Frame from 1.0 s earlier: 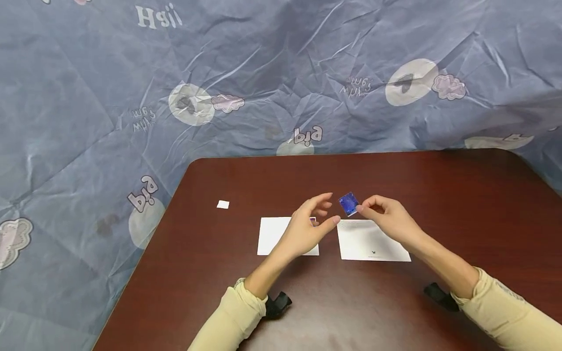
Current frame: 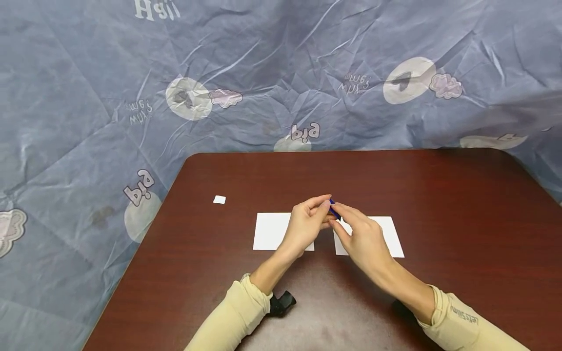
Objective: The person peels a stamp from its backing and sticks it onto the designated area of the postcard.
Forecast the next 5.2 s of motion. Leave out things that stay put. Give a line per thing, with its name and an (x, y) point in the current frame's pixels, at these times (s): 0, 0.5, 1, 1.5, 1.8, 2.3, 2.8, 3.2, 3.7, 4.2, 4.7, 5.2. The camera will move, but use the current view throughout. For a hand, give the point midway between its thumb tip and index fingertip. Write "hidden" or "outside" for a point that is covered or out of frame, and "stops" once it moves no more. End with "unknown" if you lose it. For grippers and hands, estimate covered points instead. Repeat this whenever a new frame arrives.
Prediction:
blue stamp with white back: (335, 208) (333, 198) (328, 192) (325, 197) (325, 197) (328, 199) (329, 193) (330, 193) (330, 193) (332, 189) stops
left hand: (338, 200) (334, 194) (335, 191) (333, 189) (335, 191) (339, 195) stops
right hand: (339, 214) (340, 199) (335, 194) (340, 197) stops

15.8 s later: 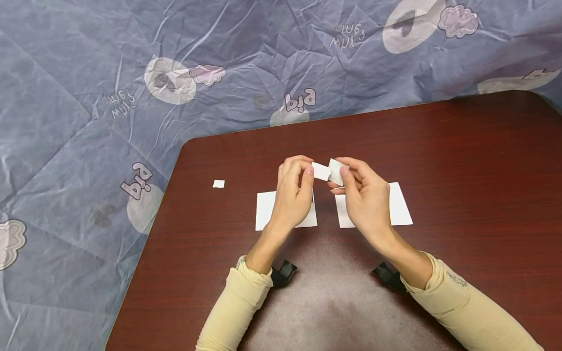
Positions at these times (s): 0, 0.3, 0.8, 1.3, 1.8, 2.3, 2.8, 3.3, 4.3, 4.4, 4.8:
small white backing paper: (321, 172) (314, 169) (283, 152) (239, 143) (228, 164) (231, 177) (223, 181) (218, 184) stops
left hand: (319, 173) (314, 170) (285, 156) (247, 152) (234, 170) (233, 180) (225, 185) (218, 186) (298, 172) (315, 174) (331, 180)

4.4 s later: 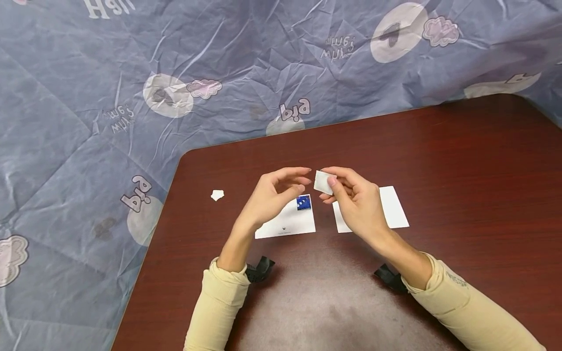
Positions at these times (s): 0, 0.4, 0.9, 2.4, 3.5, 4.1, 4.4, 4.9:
blue stamp with white back: (324, 182) (324, 182) (324, 183) (317, 177) (318, 191) (314, 188) (313, 192) (314, 198)
left hand: (310, 180) (326, 184) (327, 184) (324, 177) (321, 174) (318, 171) (318, 173) (323, 175)
right hand: (332, 176) (331, 176) (334, 175) (327, 181) (321, 184) (318, 186) (318, 189) (321, 192)

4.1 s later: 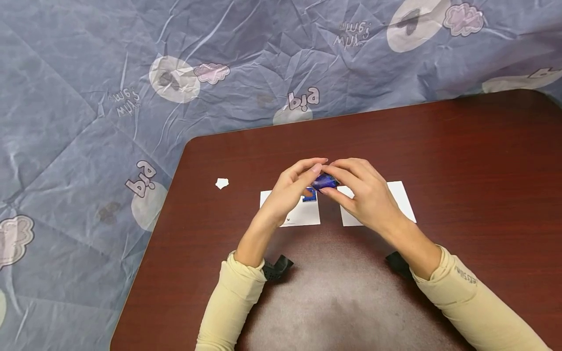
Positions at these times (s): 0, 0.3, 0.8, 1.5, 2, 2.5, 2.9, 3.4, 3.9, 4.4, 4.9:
blue stamp with white back: (324, 181) (323, 185) (323, 192) (330, 180) (332, 172) (333, 171) (332, 175) (332, 180) (333, 187) (344, 172) (368, 158)
left hand: (329, 164) (329, 165) (334, 168) (331, 172) (332, 181) (333, 182) (332, 179) (331, 183) (333, 187) (338, 182) (367, 203)
right hand: (329, 180) (329, 182) (330, 185) (340, 177) (343, 168) (344, 166) (344, 167) (340, 171) (339, 183) (351, 171) (379, 153)

